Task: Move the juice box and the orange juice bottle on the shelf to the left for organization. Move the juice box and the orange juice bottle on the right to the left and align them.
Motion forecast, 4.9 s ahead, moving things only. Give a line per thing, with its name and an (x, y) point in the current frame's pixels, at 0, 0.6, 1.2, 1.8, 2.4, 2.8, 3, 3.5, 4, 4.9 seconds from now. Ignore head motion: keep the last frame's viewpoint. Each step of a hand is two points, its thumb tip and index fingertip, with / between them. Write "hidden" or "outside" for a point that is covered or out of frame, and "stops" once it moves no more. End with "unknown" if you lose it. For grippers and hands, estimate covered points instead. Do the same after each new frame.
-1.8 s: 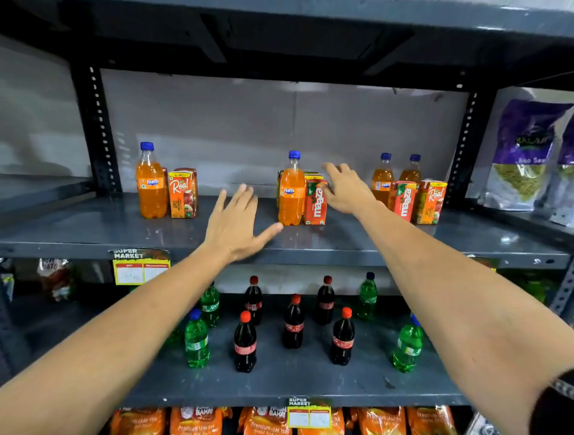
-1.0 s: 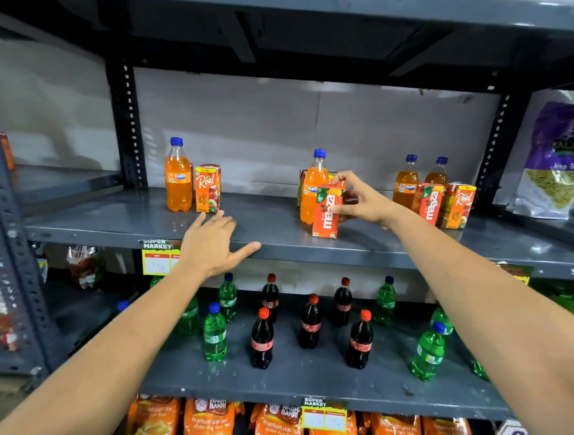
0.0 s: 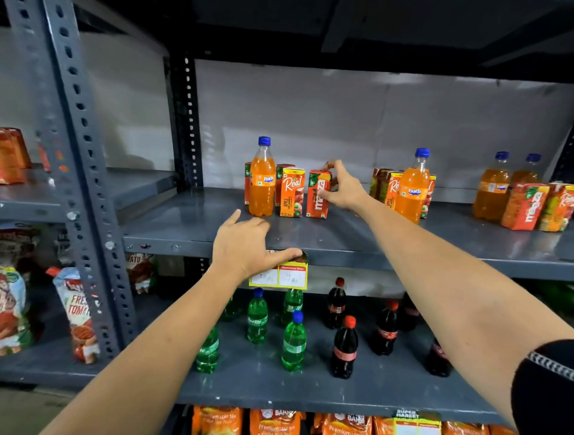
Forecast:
orange Fanta bottle: (263, 180) (262, 180) (310, 192) (499, 204) (501, 196) stops
red Maaza juice box: (525, 207) (525, 207) (525, 207) (525, 207) (525, 207) (526, 207) (528, 209) (460, 217) (286, 206) (256, 192)
left hand: (300, 249)/(265, 234) (300, 249)/(266, 231) (306, 250)/(271, 229) (483, 269)/(417, 249) (493, 253)/(433, 246) (492, 253)/(434, 246) (493, 253)/(435, 250) (420, 263)/(365, 242) (272, 260)/(230, 234) (259, 251)/(229, 237)
right hand: (318, 190)/(326, 169) (258, 166)/(274, 155) (307, 180)/(329, 176) (495, 186)/(525, 192) (502, 183)/(520, 182) (533, 207)/(523, 179) (540, 199)/(528, 181) (461, 200)/(446, 185) (288, 188)/(290, 176) (282, 187)/(281, 168)

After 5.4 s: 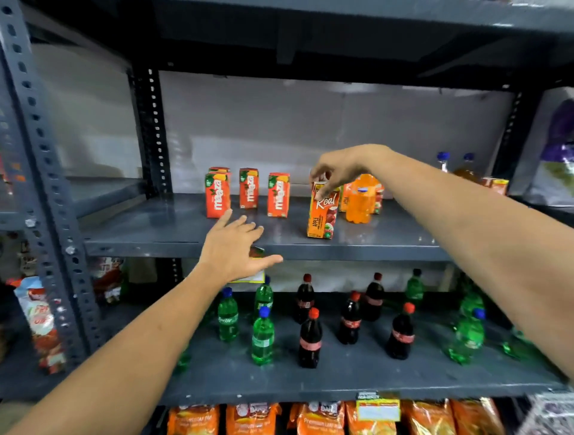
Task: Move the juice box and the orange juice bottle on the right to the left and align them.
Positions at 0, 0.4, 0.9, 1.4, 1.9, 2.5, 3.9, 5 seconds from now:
orange Real juice box: (323, 211) (398, 208) (388, 200) stops
orange Real juice box: (494, 186) (494, 186) (494, 186) (494, 186) (494, 186) (492, 204) (327, 198) (327, 198)
orange Fanta bottle: (361, 197) (361, 197) (361, 197) (361, 197) (361, 197) (361, 197) (361, 197) (493, 202)
left hand: (283, 257)/(260, 228) (378, 249)/(336, 227) (379, 248)/(337, 229) (427, 254)/(384, 237) (473, 253)/(429, 238) (472, 254)/(427, 233) (356, 253)/(315, 238) (463, 244)/(420, 240)
right hand: (315, 198)/(314, 187) (394, 197)/(388, 188) (382, 190)/(378, 179) (426, 186)/(428, 180) (496, 192)/(494, 168) (488, 192)/(484, 180) (334, 160)/(350, 141) (486, 193)/(499, 166)

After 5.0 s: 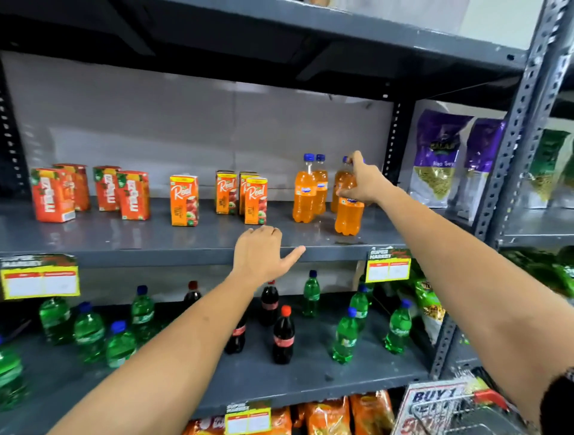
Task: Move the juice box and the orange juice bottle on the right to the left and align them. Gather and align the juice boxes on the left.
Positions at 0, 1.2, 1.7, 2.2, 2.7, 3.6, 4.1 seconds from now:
red Maaza juice box: (134, 196) (134, 196) (134, 196) (134, 196) (134, 196) (128, 196) (119, 196)
red Maaza juice box: (53, 195) (53, 195) (53, 195) (53, 195) (37, 195) outside outside
left hand: (302, 245)/(274, 241) (290, 251)/(263, 246) (134, 257)/(111, 252) (11, 260)/(5, 238) outside outside outside
right hand: (337, 194)/(349, 167) (348, 181)/(363, 163) (235, 198)/(247, 209) (77, 204)/(104, 205) (43, 198)/(72, 191) (111, 179)/(122, 162) (109, 193)/(115, 170)

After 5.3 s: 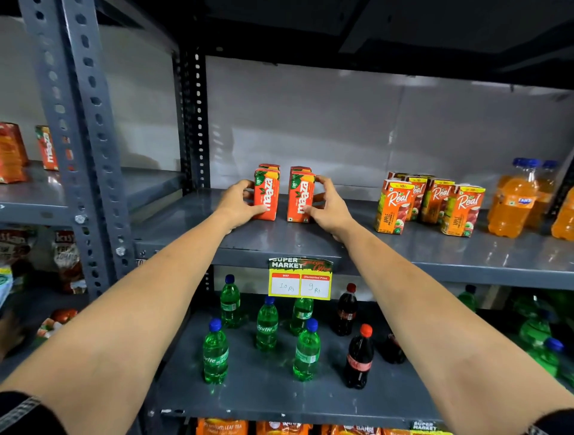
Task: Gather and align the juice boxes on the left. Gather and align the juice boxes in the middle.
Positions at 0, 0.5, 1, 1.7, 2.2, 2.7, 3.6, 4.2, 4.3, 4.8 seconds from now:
orange Real juice box: (395, 207) (395, 207) (395, 207) (395, 207) (395, 207) (397, 206) (423, 205) stops
left hand: (266, 211)/(256, 189) (268, 211)/(257, 189) (270, 211)/(258, 191) (280, 201)/(271, 181) (382, 216)/(360, 193) (403, 214)/(381, 189) (430, 214)/(407, 201) (430, 215)/(407, 207) stops
right hand: (304, 206)/(314, 177) (307, 205)/(318, 176) (308, 205)/(318, 177) (335, 202)/(350, 171) (440, 213)/(452, 192) (472, 215)/(491, 196) (460, 221)/(460, 205) stops

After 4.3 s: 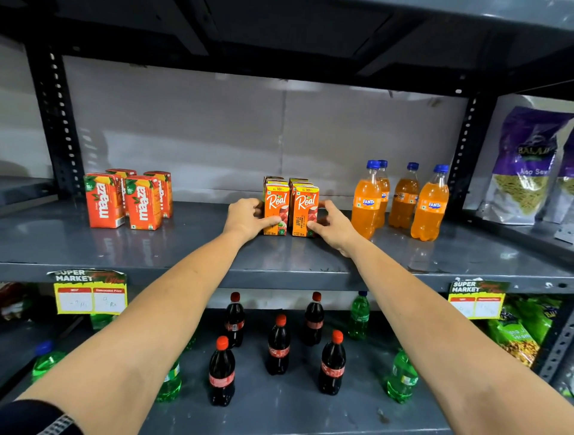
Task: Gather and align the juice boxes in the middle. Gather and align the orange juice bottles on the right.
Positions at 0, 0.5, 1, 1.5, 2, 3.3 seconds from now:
orange Fanta bottle: (366, 203) (366, 203) (366, 203) (366, 203) (367, 201) (394, 204)
left hand: (280, 219)/(265, 212) (279, 219)/(266, 213) (278, 223)/(252, 213) (351, 238)/(332, 202) (379, 229)/(358, 203) (409, 230)/(380, 209)
right hand: (309, 223)/(316, 205) (311, 223)/(317, 204) (310, 217)/(336, 187) (395, 239)/(423, 197) (419, 230)/(445, 209) (424, 232)/(449, 205)

